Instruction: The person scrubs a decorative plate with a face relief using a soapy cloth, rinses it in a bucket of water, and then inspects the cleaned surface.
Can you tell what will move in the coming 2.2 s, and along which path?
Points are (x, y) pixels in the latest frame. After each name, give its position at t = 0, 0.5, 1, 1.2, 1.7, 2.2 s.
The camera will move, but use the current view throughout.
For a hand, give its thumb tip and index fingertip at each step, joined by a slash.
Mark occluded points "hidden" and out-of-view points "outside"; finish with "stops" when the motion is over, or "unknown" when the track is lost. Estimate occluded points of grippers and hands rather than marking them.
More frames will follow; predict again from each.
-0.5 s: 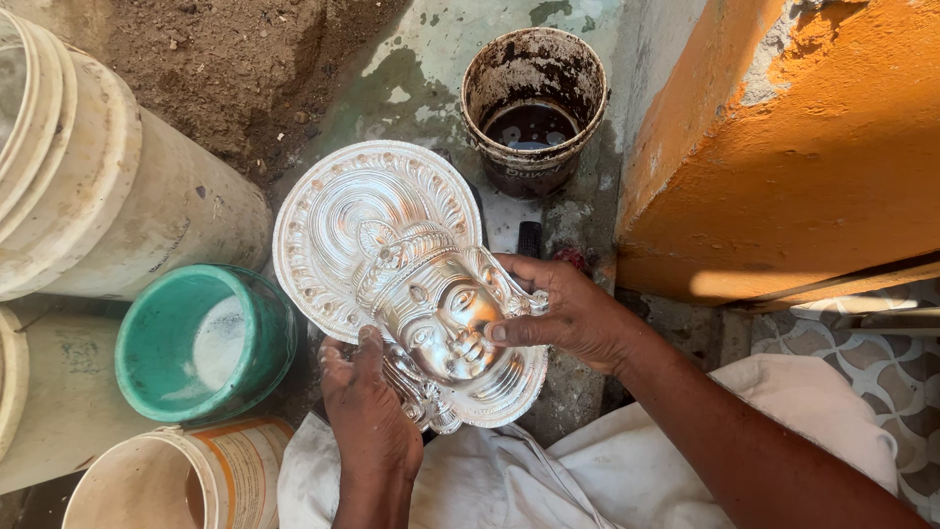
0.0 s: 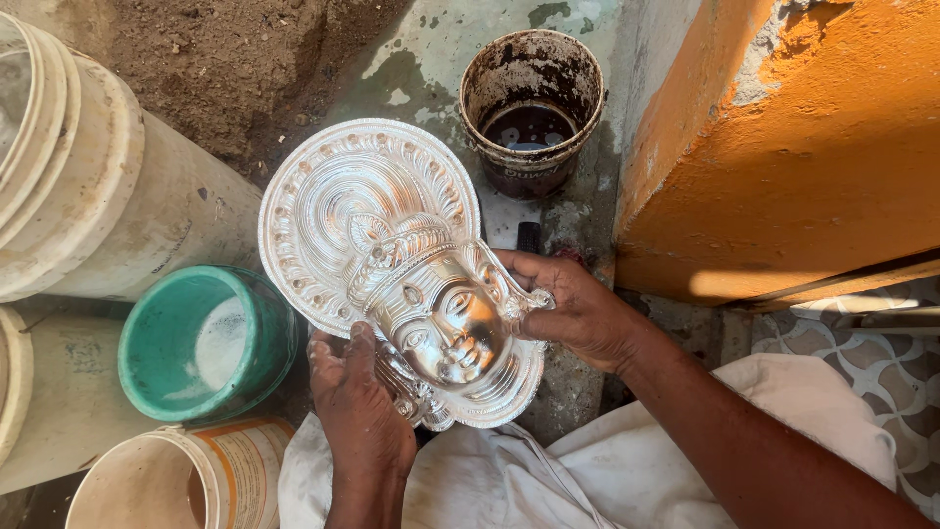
silver decorative plate with face relief: (401, 270) (413, 269) (411, 269) (410, 268) (406, 261) (386, 245)
left hand: (359, 326)/(343, 300) (366, 321)/(365, 298) (368, 323)/(361, 298) (367, 324)/(360, 298) (365, 327)/(348, 299) (359, 329)/(330, 296)
right hand: (517, 332)/(474, 262) (517, 335)/(482, 259) (521, 336)/(483, 258) (521, 336)/(482, 258) (525, 338)/(484, 257) (531, 339)/(491, 248)

